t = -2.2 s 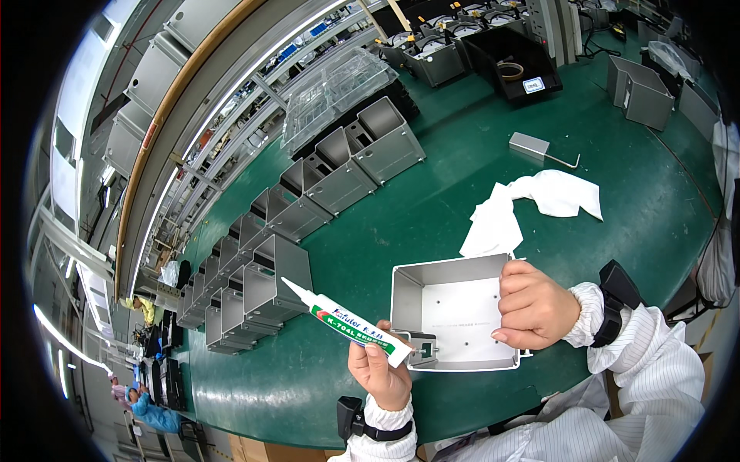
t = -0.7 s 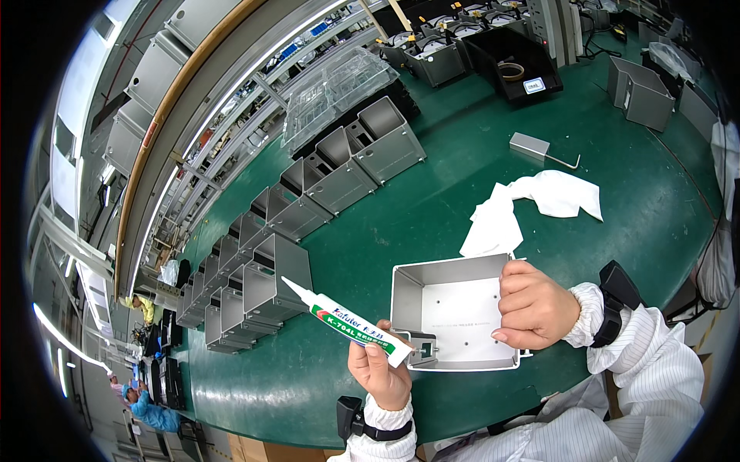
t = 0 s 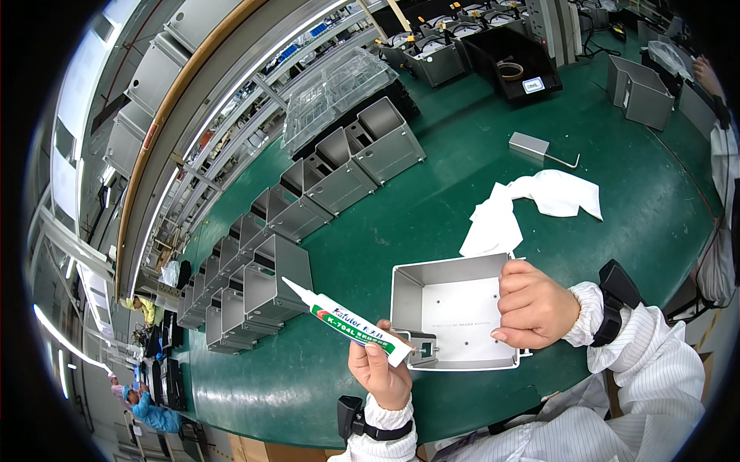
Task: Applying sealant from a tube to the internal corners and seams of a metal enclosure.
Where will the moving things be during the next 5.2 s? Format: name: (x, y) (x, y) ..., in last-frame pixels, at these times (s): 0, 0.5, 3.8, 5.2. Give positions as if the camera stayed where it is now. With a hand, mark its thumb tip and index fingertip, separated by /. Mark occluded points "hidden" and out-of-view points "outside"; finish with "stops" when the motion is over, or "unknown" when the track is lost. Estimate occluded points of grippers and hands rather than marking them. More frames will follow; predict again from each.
white and green sealant tube: (350, 322) (350, 322) (352, 322) (379, 300)
gray metal enclosure: (456, 314) hidden (456, 314) (483, 298)

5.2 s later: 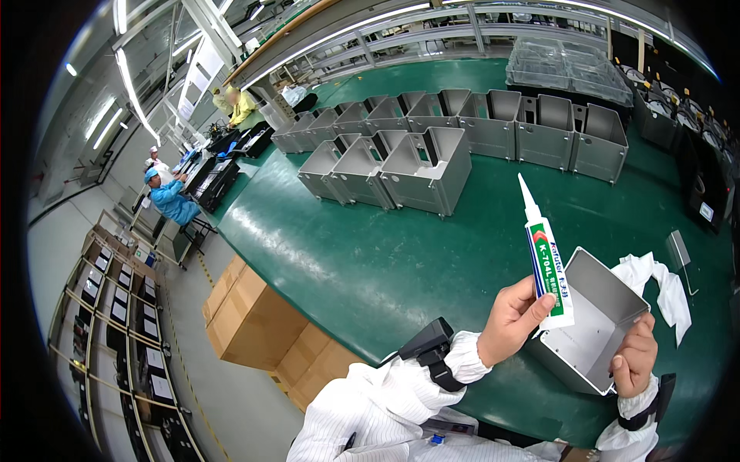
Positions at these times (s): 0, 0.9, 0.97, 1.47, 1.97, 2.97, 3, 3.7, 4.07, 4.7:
white and green sealant tube: (546, 260) (663, 241) (666, 238) (668, 234) (676, 227) (645, 253) (644, 254) (640, 272) (647, 274) (651, 275)
gray metal enclosure: (587, 326) (586, 349) stops
left hand: (549, 297)/(557, 296) (647, 289)/(627, 296) (647, 283)/(626, 292) (646, 267)/(629, 290) (638, 280)/(632, 294) (615, 309)/(614, 289) (615, 307)/(617, 282) (605, 333)/(618, 286) (614, 327)/(621, 276) (615, 330)/(626, 296)
right hand: (611, 359)/(617, 367) (646, 311)/(634, 331) (640, 303)/(633, 327) (641, 279)/(631, 311) (657, 266)/(621, 306) (667, 240)/(626, 269) (665, 244)/(626, 275) (656, 258)/(627, 287) (669, 259)/(633, 289) (654, 262)/(631, 276)

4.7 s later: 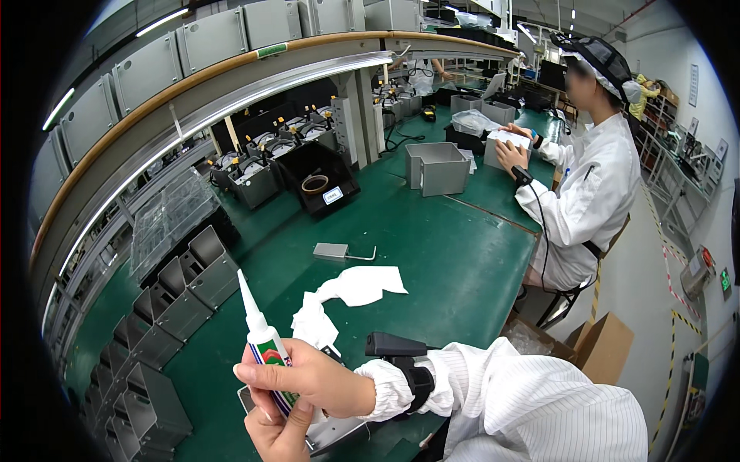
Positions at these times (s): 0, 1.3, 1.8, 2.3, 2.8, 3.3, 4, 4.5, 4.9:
white and green sealant tube: (269, 352) (288, 344) (290, 338) (291, 342) (306, 330) (315, 314) (323, 310) (330, 315) (323, 327)
left hand: (305, 399)/(286, 372) (320, 395)/(316, 397) (310, 391)/(314, 398) (310, 389)/(323, 389) (347, 373)/(344, 373) (345, 373)/(334, 366) (336, 372)/(331, 379) (335, 366)/(335, 368) (327, 374)/(329, 371)
right hand: (237, 366)/(248, 382) (254, 360)/(266, 376) (256, 344)/(268, 368) (262, 342)/(277, 369) (286, 309)/(297, 341) (300, 284)/(305, 316) (314, 266)/(315, 298) (316, 278)/(320, 309) (311, 291)/(319, 321)

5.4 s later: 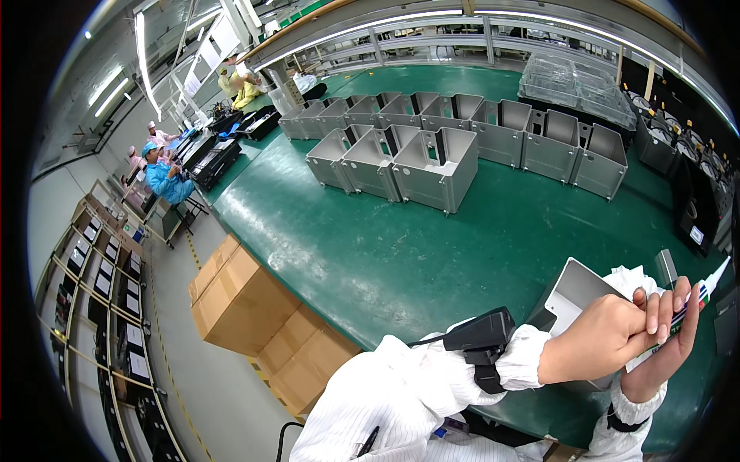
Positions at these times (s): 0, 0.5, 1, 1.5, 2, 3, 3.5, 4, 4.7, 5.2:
white and green sealant tube: (682, 312) (690, 321) (687, 317) (673, 316) (673, 326) (656, 285) (639, 268) (646, 255) (607, 264) (620, 280)
left hand: (650, 340)/(641, 340) (650, 348)/(633, 348) (650, 342)/(640, 345) (646, 339)/(636, 330) (656, 333)/(650, 338) (624, 344)/(616, 340) (609, 296)/(606, 267) (616, 313)/(610, 307) (610, 243)/(618, 246) (589, 248)/(625, 247)
right hand: (693, 285)/(679, 306) (706, 293)/(690, 310) (702, 294)/(687, 309) (702, 281)/(685, 298) (711, 285)/(689, 305) (669, 259)/(635, 293) (655, 248)/(626, 278) (642, 285)/(616, 271) (587, 299)/(586, 293) (638, 317)/(609, 279)

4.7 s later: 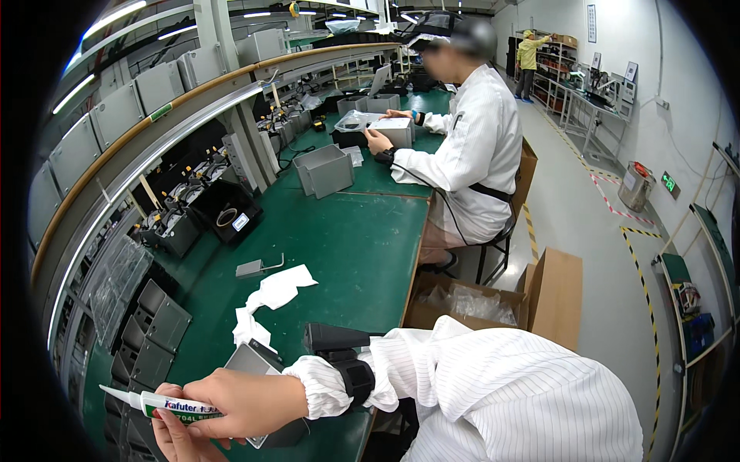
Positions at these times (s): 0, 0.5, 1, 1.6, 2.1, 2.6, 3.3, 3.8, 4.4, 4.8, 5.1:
white and green sealant tube: (176, 408) (178, 406) (213, 390) (226, 372) (283, 292) (272, 348) (294, 368) (315, 364) (349, 347) (343, 399) (332, 406)
gray metal enclosure: (264, 393) (264, 393) (264, 393) (264, 393) (264, 393) (264, 402) (261, 401) (274, 400) (283, 417) (288, 417) (288, 414)
left hand: (156, 409)/(172, 384) (155, 432)/(161, 393) (175, 401)/(187, 370) (199, 402)/(212, 363) (139, 393)/(158, 380) (185, 375)/(214, 378) (186, 407)/(218, 401) (203, 409)/(228, 401) (247, 448)/(225, 427) (279, 455)/(233, 441) (285, 443)/(229, 430)
right hand: (194, 434)/(201, 425) (192, 406)/(186, 406) (199, 399)/(172, 359) (230, 353)/(185, 374) (309, 252)/(272, 280) (278, 310)/(254, 346) (302, 329)/(273, 371) (327, 319)/(292, 369) (361, 291)/(335, 335) (331, 399)/(327, 398) (311, 410)/(319, 411)

